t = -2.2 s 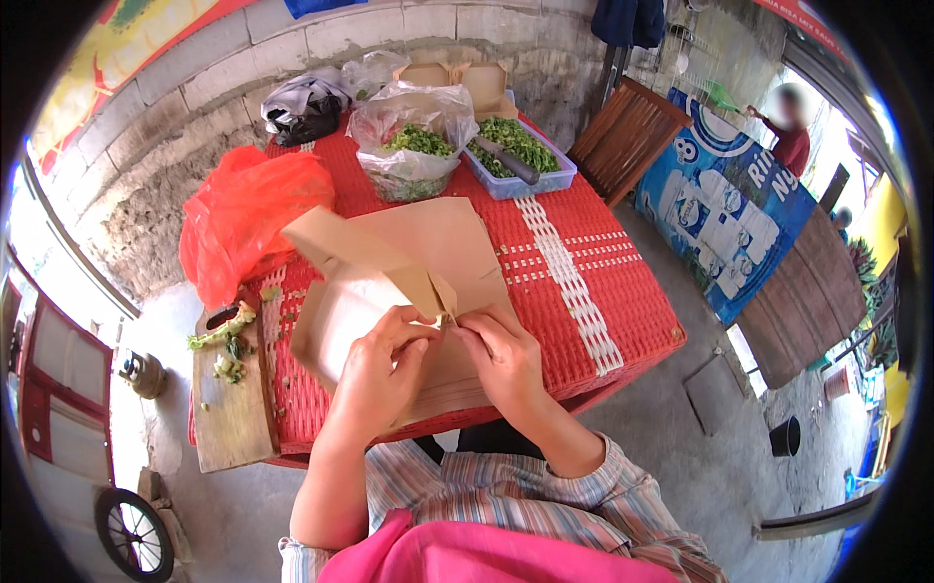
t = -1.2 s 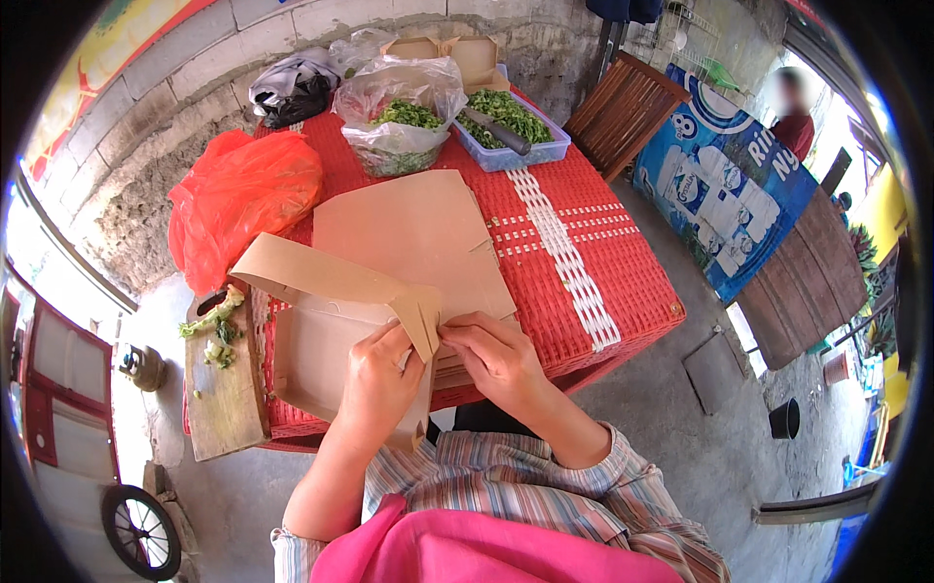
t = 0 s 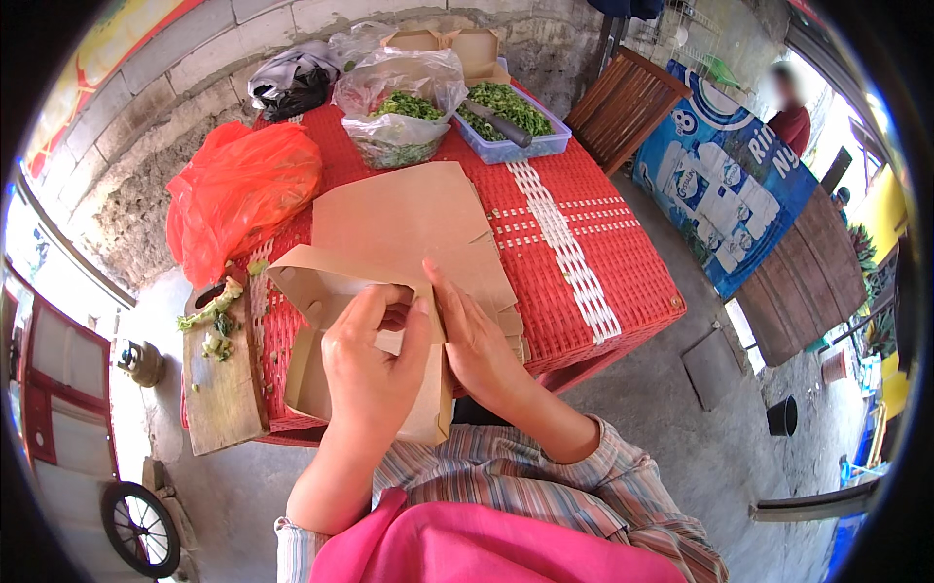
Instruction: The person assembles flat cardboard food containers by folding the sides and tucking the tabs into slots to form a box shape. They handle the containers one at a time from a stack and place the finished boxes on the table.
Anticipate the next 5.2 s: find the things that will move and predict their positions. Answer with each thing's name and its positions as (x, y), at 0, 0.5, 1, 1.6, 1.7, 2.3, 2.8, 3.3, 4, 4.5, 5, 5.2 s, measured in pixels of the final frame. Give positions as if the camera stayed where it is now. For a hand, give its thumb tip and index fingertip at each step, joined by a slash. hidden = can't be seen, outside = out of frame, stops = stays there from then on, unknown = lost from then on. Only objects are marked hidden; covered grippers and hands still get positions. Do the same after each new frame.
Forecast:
brown cardboard food box: (350, 321) (355, 320) (350, 321) (352, 320) (353, 320) (351, 320) (346, 325) (366, 316) (386, 315) (362, 306) (326, 317) (317, 335)
left hand: (421, 306)/(407, 303) (414, 329)/(411, 328) (425, 333)/(414, 326) (427, 331)/(412, 325) (425, 328)/(410, 321) (424, 321)/(412, 313) (439, 323)/(428, 304) (456, 358)/(442, 320) (448, 428)/(440, 411) (444, 393)/(441, 392) (425, 324)/(419, 322) (426, 325)/(415, 318)
right hand: (443, 328)/(431, 262) (447, 315)/(458, 275) (448, 323)/(455, 308) (443, 325)/(448, 309) (443, 319)/(448, 305) (452, 312)/(456, 296) (454, 323)/(454, 308) (465, 297)/(482, 288) (465, 266)/(501, 203) (447, 352)/(469, 352) (447, 304)/(447, 293) (450, 312)/(446, 299)

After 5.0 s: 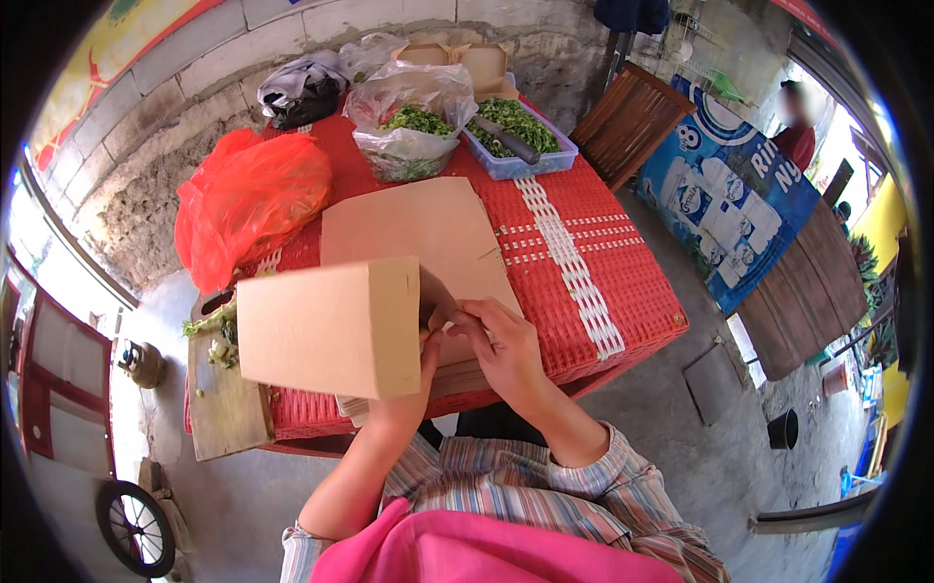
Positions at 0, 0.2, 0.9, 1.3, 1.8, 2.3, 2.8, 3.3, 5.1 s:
brown cardboard food box: (336, 328) (326, 346) (330, 380) (331, 381) (326, 373) (345, 394) (335, 400) (332, 408) (410, 341)
left hand: (434, 338)/(428, 336) (435, 339)/(424, 332) (415, 367)/(411, 338) (419, 377)/(413, 339) (426, 350)/(415, 334) (419, 370)/(406, 340) (421, 362)/(418, 340) (403, 365)/(419, 332) (300, 334)/(328, 322)
right hand: (456, 319)/(456, 309) (458, 327)/(455, 314) (452, 342)/(446, 327) (456, 343)/(452, 331) (448, 340)/(444, 328) (458, 350)/(453, 340) (443, 359)/(444, 342) (441, 355)/(442, 320) (523, 286)/(486, 256)

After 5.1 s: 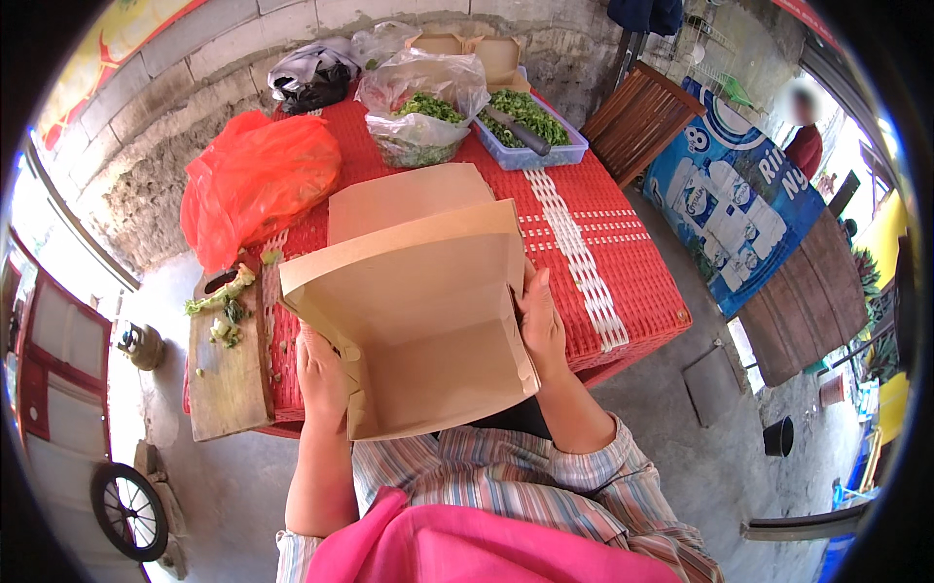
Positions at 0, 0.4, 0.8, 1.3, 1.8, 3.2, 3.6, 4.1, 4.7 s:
brown cardboard food box: (416, 324) (433, 324) (436, 338) (440, 329) (438, 307) (422, 341) (519, 252) (593, 231) (588, 217)
left hand: (305, 314)/(333, 303) (334, 326)/(344, 294) (364, 343)/(363, 326) (352, 333)/(360, 304) (356, 306)/(367, 294) (371, 329)/(366, 325) (387, 324)/(352, 253) (419, 370)/(412, 325) (418, 371)/(410, 326)
right hand: (532, 272)/(495, 242) (525, 270)/(509, 253) (542, 302)/(518, 261) (547, 297)/(532, 262) (526, 233)/(547, 190) (480, 306)/(479, 297) (579, 230)/(577, 223) (629, 220)/(624, 211) (591, 274)/(580, 250)

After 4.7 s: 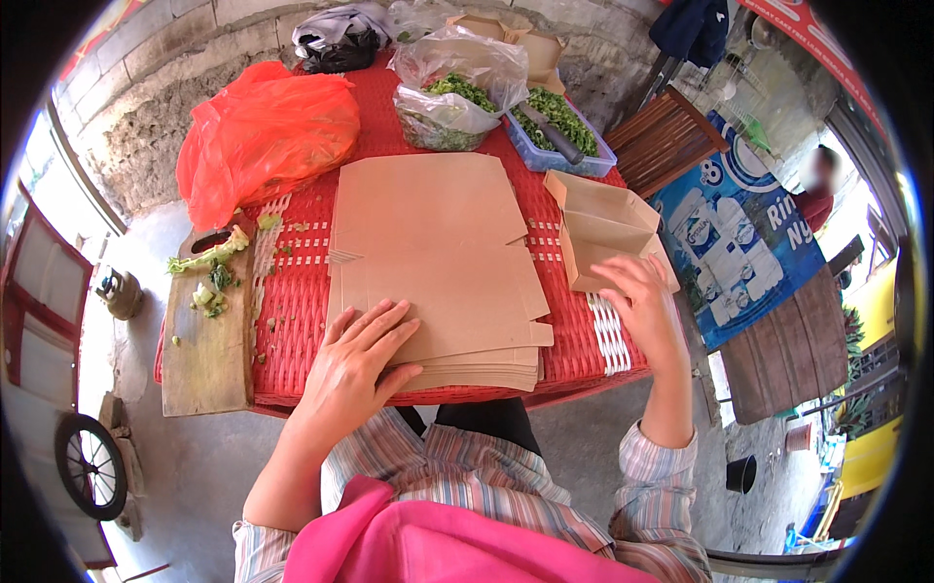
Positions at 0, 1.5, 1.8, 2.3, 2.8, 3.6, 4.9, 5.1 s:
flat brown cardboard box blank: (433, 254) (425, 253) (430, 258) (432, 260) (428, 259) (438, 306) stops
left hand: (413, 370)/(411, 321) (377, 343)/(394, 321) (390, 384)/(404, 347) (361, 393)/(372, 353) (336, 363)/(333, 354) (351, 384)/(349, 351) (388, 402)/(410, 362) (402, 391)/(413, 355)
right hand: (602, 293)/(596, 267) (468, 337)/(456, 316) (451, 384)/(432, 352) (524, 354)/(510, 333) (528, 366)/(572, 282) (526, 366)/(542, 319) (493, 395)/(486, 362) (503, 380)/(496, 353)

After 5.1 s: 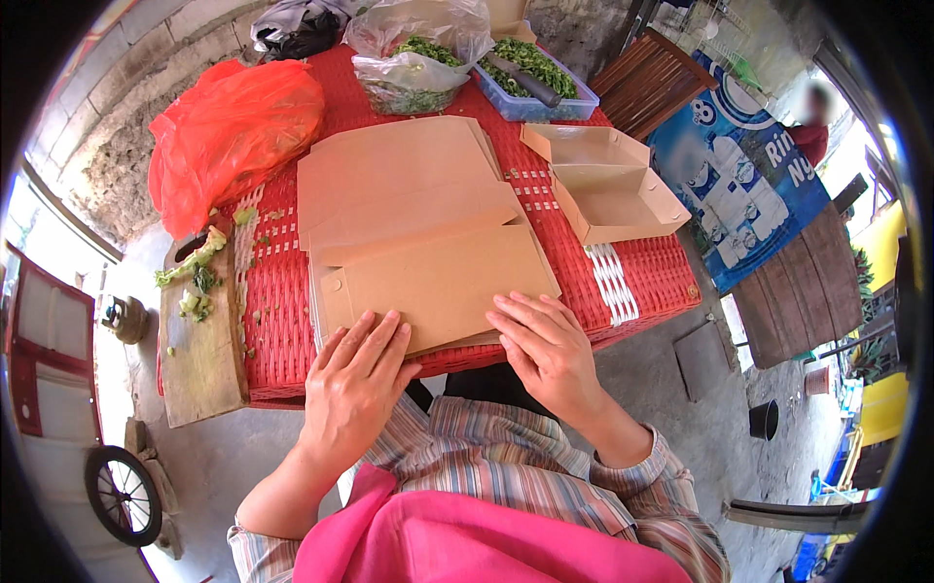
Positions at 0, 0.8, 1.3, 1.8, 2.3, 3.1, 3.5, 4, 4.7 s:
flat brown cardboard box blank: (430, 274) (430, 265) (426, 268) (421, 265) (433, 336) (404, 248) (413, 259) (403, 258) (370, 82)
left hand: (397, 366)/(403, 327) (389, 352)/(397, 328) (360, 361)/(380, 318) (327, 357)/(313, 311) (335, 407)/(331, 386) (374, 355)/(391, 310) (384, 374)/(392, 327) (374, 360)/(370, 322) (274, 209)/(288, 207)
right hand: (503, 342)/(492, 314) (463, 334)/(438, 305) (530, 318)/(510, 283) (539, 320)/(535, 267) (537, 328)/(512, 309) (490, 291)/(475, 252) (465, 342)/(449, 311) (527, 314)/(509, 295) (503, 202)/(512, 147)

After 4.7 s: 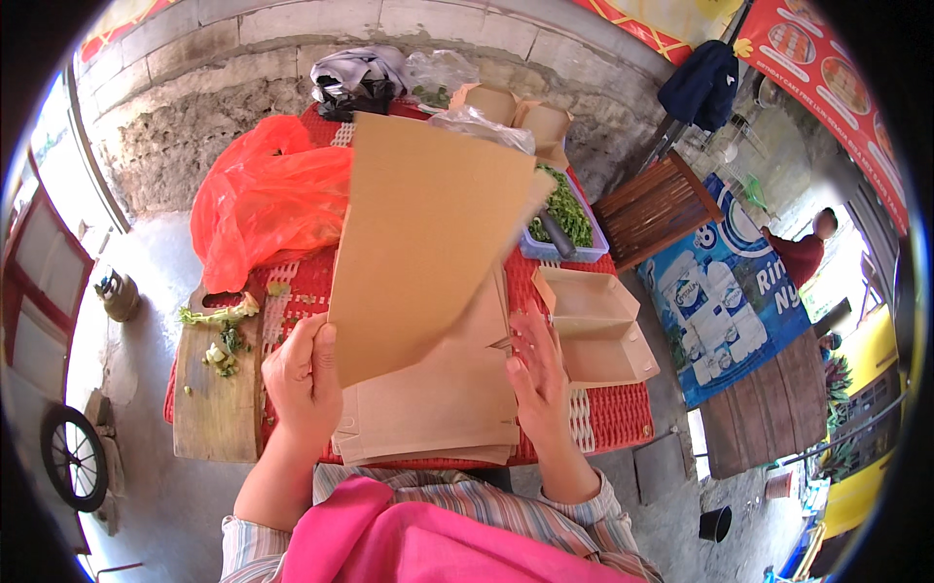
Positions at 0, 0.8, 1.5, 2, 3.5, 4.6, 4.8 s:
flat brown cardboard box blank: (426, 233) (418, 319) (416, 311) (417, 315) (401, 342) (393, 353) (392, 348)
left hand: (327, 328)/(337, 325) (380, 427)/(391, 406) (380, 402)/(391, 379) (336, 416)/(355, 388) (415, 396)/(413, 379) (331, 461)/(345, 411) (318, 440)/(339, 412)
right hand: (508, 359)/(525, 311) (467, 423)/(448, 407) (448, 397)/(433, 372) (500, 422)/(481, 392) (495, 399)/(502, 365) (436, 440)/(427, 406) (415, 449)/(417, 402)

